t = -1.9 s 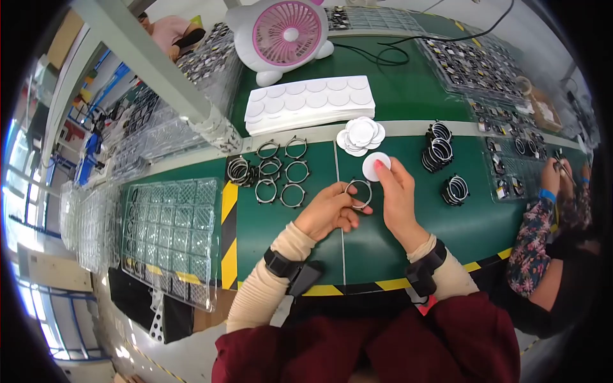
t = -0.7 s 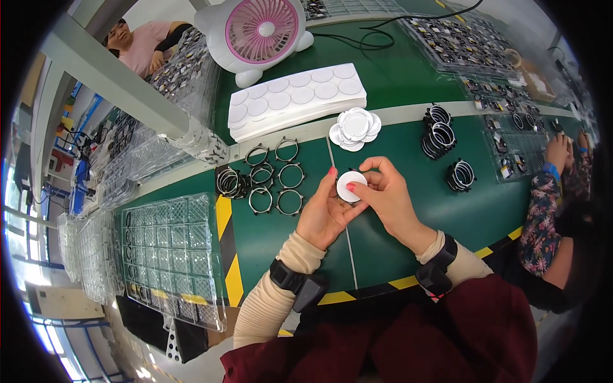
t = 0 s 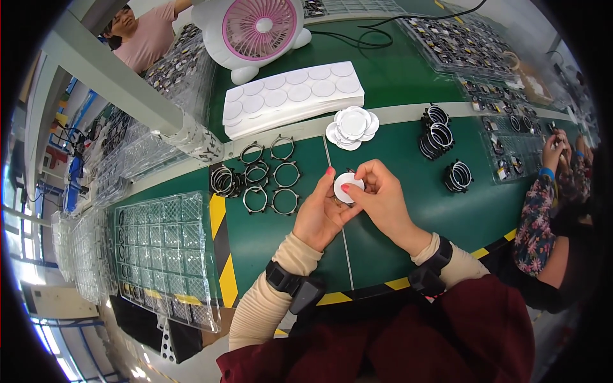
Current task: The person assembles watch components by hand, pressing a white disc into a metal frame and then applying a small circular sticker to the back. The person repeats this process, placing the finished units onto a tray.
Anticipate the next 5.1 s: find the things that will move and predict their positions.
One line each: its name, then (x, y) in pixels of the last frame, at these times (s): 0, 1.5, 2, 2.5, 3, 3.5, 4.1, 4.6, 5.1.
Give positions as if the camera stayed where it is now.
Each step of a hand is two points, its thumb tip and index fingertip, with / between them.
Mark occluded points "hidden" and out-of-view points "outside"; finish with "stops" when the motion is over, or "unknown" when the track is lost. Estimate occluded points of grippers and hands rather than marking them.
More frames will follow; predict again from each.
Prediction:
metal watch frame ring: (349, 189) (343, 198) (341, 195) (341, 193) (341, 191) (341, 191) (333, 189) (332, 192) (323, 189)
white sticker disc: (349, 188) (345, 200) (341, 196) (340, 193) (342, 192) (342, 192) (335, 191) (336, 193) (327, 190)
right hand: (347, 189)/(357, 178) (342, 193)/(341, 182) (333, 193)/(336, 182) (330, 197)/(333, 180) (334, 193)/(334, 181) (334, 194)/(335, 182) (332, 197)/(334, 179) (332, 199)/(332, 182) (328, 202)/(329, 181)

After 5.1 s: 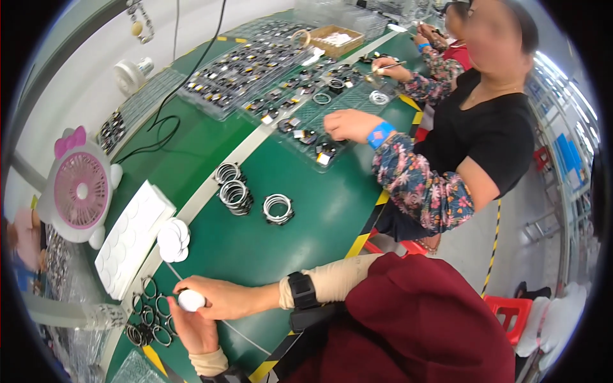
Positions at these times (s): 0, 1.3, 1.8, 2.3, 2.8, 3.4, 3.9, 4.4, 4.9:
metal watch frame ring: (191, 300) (192, 290) (198, 287) (182, 290) (191, 289) (198, 286) stops
white sticker disc: (192, 301) (191, 289) (202, 293) (187, 297) (199, 332) (179, 222) (175, 227) (171, 233) hidden
left hand: (169, 298)/(182, 285) (168, 293)/(181, 279) (179, 291)/(195, 286) (164, 294)/(179, 297) (169, 289)/(186, 283) (173, 287)/(193, 275) stops
right hand: (194, 311)/(185, 295) (206, 278)/(193, 254) (201, 284)/(194, 279) (193, 293)/(188, 291) (205, 327)/(202, 323) (188, 224)/(187, 212) (187, 250)/(170, 225) (177, 239)/(168, 223) (149, 221)/(141, 209)

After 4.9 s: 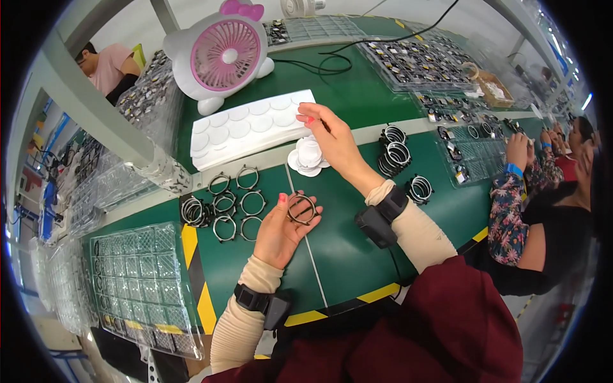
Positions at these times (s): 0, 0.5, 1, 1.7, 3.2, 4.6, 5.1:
metal watch frame ring: (302, 209) (291, 209) (286, 209) (282, 210) (276, 210) (287, 212) (298, 213)
left hand: (277, 194)/(302, 196) (269, 196)/(293, 196) (264, 196)/(288, 197) (261, 196)/(284, 195) (253, 198)/(278, 194) (266, 196)/(290, 196) (275, 196)/(299, 198)
right hand: (305, 122)/(300, 107) (284, 167)/(289, 142) (286, 163)/(291, 139) (289, 159)/(308, 144) (286, 174)/(301, 150) (308, 166)/(319, 163) (326, 151)/(330, 140)

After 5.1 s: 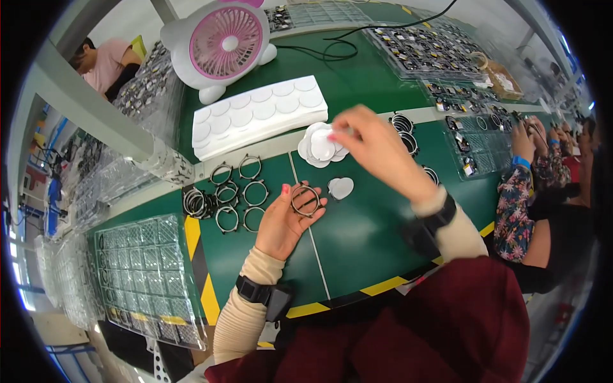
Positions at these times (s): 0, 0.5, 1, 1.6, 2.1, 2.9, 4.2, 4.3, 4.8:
metal watch frame ring: (306, 201) (288, 198) (323, 161) (294, 143) (303, 140) hidden (292, 289) (291, 287) (253, 215)
pile of white backing discs: (322, 145) (322, 145) (323, 138) (322, 144) (325, 142) (347, 133) (343, 145) stops
white backing disc: (341, 188) (332, 140) hidden hidden hidden hidden hidden hidden hidden
sheet of round white stickers: (259, 112) (259, 112) (259, 112) (259, 112) (259, 112) (259, 112) (258, 97) stops
left hand: (283, 183)/(307, 185) (283, 179)/(298, 185) (327, 166)/(327, 149) (311, 147)/(309, 133) (313, 148)/(306, 131) (318, 162)/(319, 148) (309, 290)/(311, 280) (308, 286)/(308, 276) (265, 221)/(255, 214)
right hand: (336, 138)/(341, 127) (333, 139)/(339, 127) (326, 147)/(328, 121) (328, 158)/(329, 131) (329, 145)/(329, 119) (360, 120)/(370, 108) (302, 109)/(302, 103) (300, 107)/(301, 103) (287, 108)/(291, 104)

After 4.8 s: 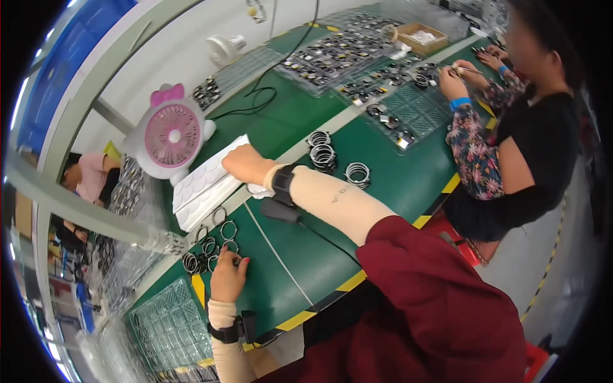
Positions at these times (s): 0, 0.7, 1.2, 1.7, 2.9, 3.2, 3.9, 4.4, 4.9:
metal watch frame ring: (237, 260) (269, 343) (291, 274) (280, 279) (278, 266) (278, 263) (263, 233) (263, 226) (272, 229)
sheet of round white stickers: (209, 174) (203, 181) (291, 280) (280, 289) (265, 275) (266, 274) (259, 275) stops
sheet of round white stickers: hidden (221, 209) (223, 190) (212, 168) (220, 176) stops
white sticker disc: hidden hidden (329, 246) (322, 261) (295, 240) (294, 241) (259, 201) (266, 215) (269, 225)
white sticker disc: hidden hidden (310, 260) (302, 270) (279, 253) (281, 253) hidden hidden hidden
left hand: (248, 262)/(238, 259) (285, 326)/(271, 322) (301, 281)/(286, 268) (292, 286)/(278, 270) (285, 274)/(268, 260) (292, 272)/(275, 257) (266, 223)/(272, 221) (238, 225)/(265, 214) (250, 223)/(271, 219)
right hand: (232, 171)/(235, 167) (239, 188)/(235, 181) (270, 220)/(268, 206) (250, 146)/(248, 141) (294, 244)/(284, 222) (294, 253)/(284, 240) (261, 201)/(260, 199) (268, 211)/(268, 213) (266, 225)/(269, 213)

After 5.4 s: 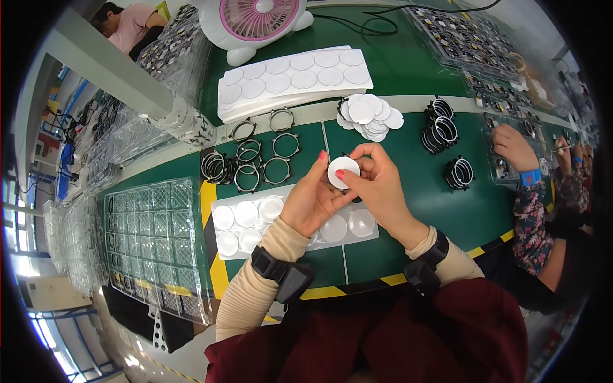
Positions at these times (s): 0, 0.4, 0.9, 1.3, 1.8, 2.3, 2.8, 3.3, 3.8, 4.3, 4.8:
metal watch frame ring: (343, 173) (343, 174) (345, 179) (345, 179) (344, 177) (338, 169) (333, 164) (431, 174) (463, 176) stops
sheet of round white stickers: (295, 220) (295, 220) (295, 220) (295, 220) (295, 220) (295, 220) (295, 220) (295, 220) (295, 220) (303, 216) (307, 217)
white sticker disc: (343, 172) (344, 173) (345, 178) (344, 178) (343, 178) (337, 169) (362, 107) stops
white sticker disc: hidden hidden hidden hidden hidden hidden hidden hidden hidden (347, 199) (358, 211)
left hand: (320, 153)/(347, 162) (322, 153)/(346, 164) (327, 158)/(348, 163) (324, 158)/(344, 163) (321, 158)/(344, 163) (321, 154)/(340, 160) (315, 155)/(322, 167) (351, 175)/(374, 180) (341, 196)/(341, 196) (339, 232)/(327, 214) (316, 167)/(311, 165)
right hand: (342, 174)/(351, 160) (342, 175)/(351, 160) (335, 172)/(333, 164) (335, 179)/(332, 167) (335, 183)/(331, 163) (348, 171)/(347, 146) (369, 111)/(376, 100) (422, 191)/(433, 159) (380, 190)/(385, 157) (347, 206)/(329, 175) (360, 220)/(354, 207)

